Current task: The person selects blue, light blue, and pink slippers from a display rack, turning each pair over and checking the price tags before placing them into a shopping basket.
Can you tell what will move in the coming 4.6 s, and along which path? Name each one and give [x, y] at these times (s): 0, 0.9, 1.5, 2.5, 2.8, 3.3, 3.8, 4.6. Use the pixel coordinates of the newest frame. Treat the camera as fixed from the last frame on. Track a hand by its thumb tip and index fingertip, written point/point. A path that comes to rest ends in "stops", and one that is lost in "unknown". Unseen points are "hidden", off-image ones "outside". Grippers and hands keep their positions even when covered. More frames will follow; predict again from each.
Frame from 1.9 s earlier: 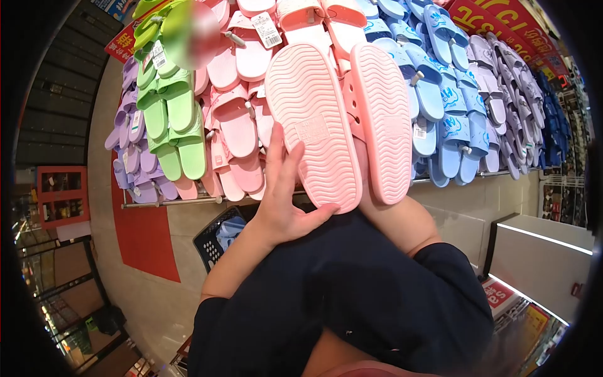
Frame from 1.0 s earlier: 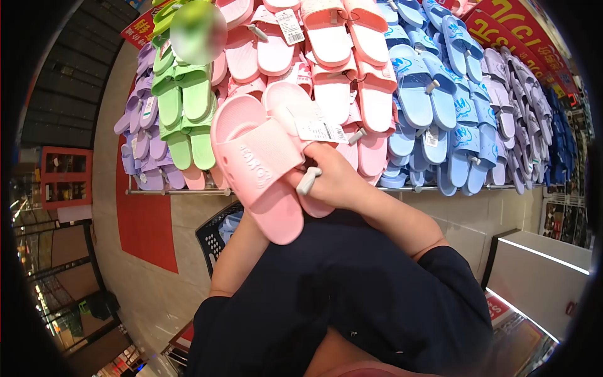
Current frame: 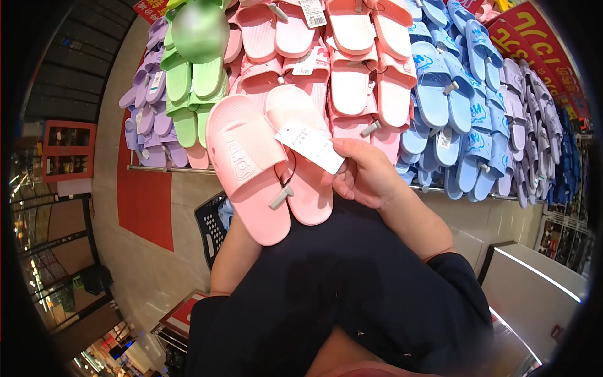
pink slippers with embossed lettering: hidden hidden [273, 180] [204, 206] [231, 215] [226, 225] [226, 216] [226, 216]
right hand: [340, 138]/[320, 155] [360, 142]/[354, 141] [264, 151]/[268, 142] [189, 211]/[190, 208] [212, 223]/[215, 219] [231, 209]/[234, 209] [238, 210]/[237, 206] [371, 21]/[371, 14]

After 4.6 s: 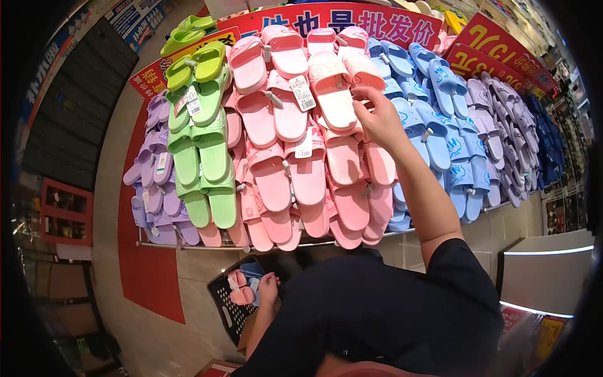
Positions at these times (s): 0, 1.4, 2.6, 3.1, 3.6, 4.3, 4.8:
pink ribbed slippers with Hi bear print: [269, 57] [305, 193] [299, 215] [305, 225] [285, 219] [286, 216] [286, 227]
left hand: [273, 276]/[274, 273] [301, 241]/[265, 207] [240, 216]/[244, 205] [245, 222]/[251, 212] [228, 224]/[234, 216] [228, 222]/[235, 212] [230, 234]/[236, 228]
right hand: [355, 103]/[353, 94] [322, 218]/[322, 195] [395, 172]/[383, 140] [346, 234]/[330, 216] [379, 216]/[354, 228] [373, 212]/[364, 209] [366, 209]/[364, 201]

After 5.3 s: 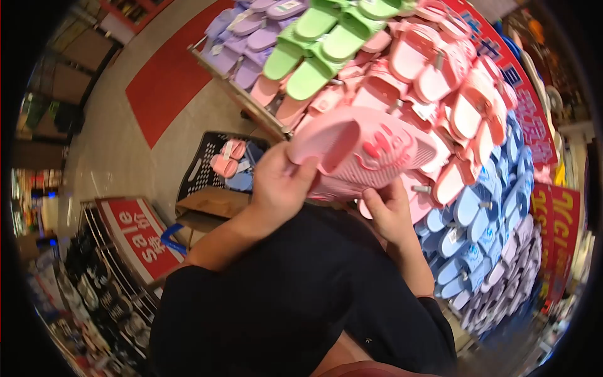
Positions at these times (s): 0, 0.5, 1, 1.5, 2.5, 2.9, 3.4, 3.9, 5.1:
pink ribbed slippers with Hi bear print: [358, 153] [283, 158] [254, 167] [213, 165] [223, 156] stops
pale pink slippers with embossed cartoon: [479, 113] [479, 113] [479, 113] [479, 113] [479, 113] [479, 113] [476, 111] [402, 171] [429, 201]
left hand: [314, 157]/[310, 150] [263, 197]/[245, 176] [236, 189]/[233, 186] [204, 181]/[205, 185] [273, 174]/[276, 172] [285, 159]/[288, 157] [321, 180]/[324, 177] [402, 210]/[399, 164] [434, 215]/[431, 200]
right hand: [365, 190]/[368, 164] [272, 171]/[276, 172] [248, 169]/[252, 164] [245, 163]/[246, 148] [343, 168]/[343, 156] [494, 142]/[499, 140] [495, 120]/[491, 123] [428, 204]/[439, 189] [465, 242]/[475, 235]

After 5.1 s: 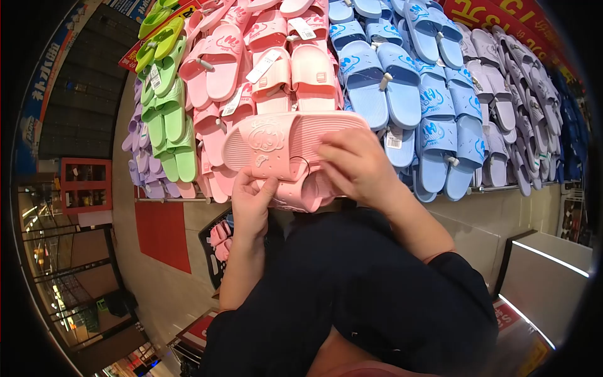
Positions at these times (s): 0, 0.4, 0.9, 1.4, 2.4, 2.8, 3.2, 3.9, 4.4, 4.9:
pale pink slippers with embossed cartoon: [292, 158] [274, 188] [249, 188] [243, 199] [205, 276] [207, 259] [217, 267] [218, 255] stops
left hand: [274, 178]/[265, 168] [239, 195]/[231, 169] [211, 198]/[210, 172] [207, 211]/[205, 192] [196, 278]/[199, 270] [209, 273]/[212, 266] [219, 273]/[231, 278] [246, 243]/[249, 242] [228, 234]/[232, 234] [230, 247]/[235, 243]
right hand: [330, 163]/[323, 149] [316, 175]/[286, 148] [325, 150]/[324, 161] [309, 161]/[296, 158] [219, 212]/[217, 210] [205, 217]/[205, 214] [204, 216]/[204, 214] [206, 214]/[205, 211] [226, 108]/[229, 98] [192, 81]/[201, 60]

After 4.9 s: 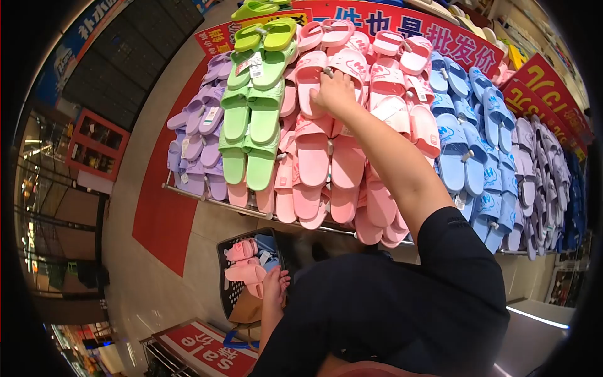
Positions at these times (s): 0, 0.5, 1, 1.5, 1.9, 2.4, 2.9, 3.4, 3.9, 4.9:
pink ribbed slippers with Hi bear print: [330, 83] [330, 128] [342, 201] [329, 209] [290, 203] [278, 227] [254, 213] [263, 220] [244, 227] [231, 269]
left hand: [277, 269]/[280, 266] [287, 243]/[285, 224] [326, 217]/[309, 189] [319, 221]/[308, 193] [267, 221]/[262, 213] [251, 232]/[260, 215] [234, 224]/[250, 206] [242, 228]/[251, 224] [210, 247]/[218, 240] [229, 272]/[229, 268]
right hand: [313, 90]/[325, 74] [354, 161]/[355, 121] [360, 244]/[353, 227] [347, 249]/[340, 239] [377, 215]/[363, 205] [333, 241]/[310, 197] [341, 220]/[326, 225] [347, 218]/[332, 207] [320, 235]/[317, 223] [300, 242]/[296, 238]

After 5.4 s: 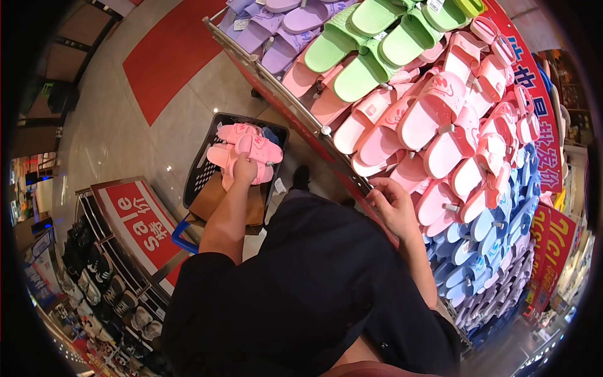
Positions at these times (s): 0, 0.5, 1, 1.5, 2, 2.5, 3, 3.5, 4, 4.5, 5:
pink ribbed slippers with Hi bear print: [247, 153] [256, 144] stops
pink striped slippers with square badge: [479, 181] [479, 181] [479, 181] [485, 172] [480, 196] [440, 211] [422, 208] [423, 210] [433, 166] [428, 161] [418, 193]
left hand: [251, 159]/[248, 154] [256, 152]/[248, 144] [284, 192]/[285, 194] [294, 181]/[294, 178] [386, 209]/[394, 195] [434, 202]/[432, 181] [429, 195]/[433, 183] [437, 195]/[438, 180] [429, 158]/[429, 142] [425, 154]/[427, 138] [397, 215]/[391, 200]
right hand: [374, 192]/[370, 183] [384, 197]/[379, 189] [454, 206]/[455, 195] [490, 181]/[494, 191] [498, 227]/[500, 220] [450, 244]/[460, 235] [486, 238]/[500, 227] [479, 229]/[477, 215] [398, 253]/[435, 232] [464, 235]/[441, 239] [430, 215]/[439, 191]

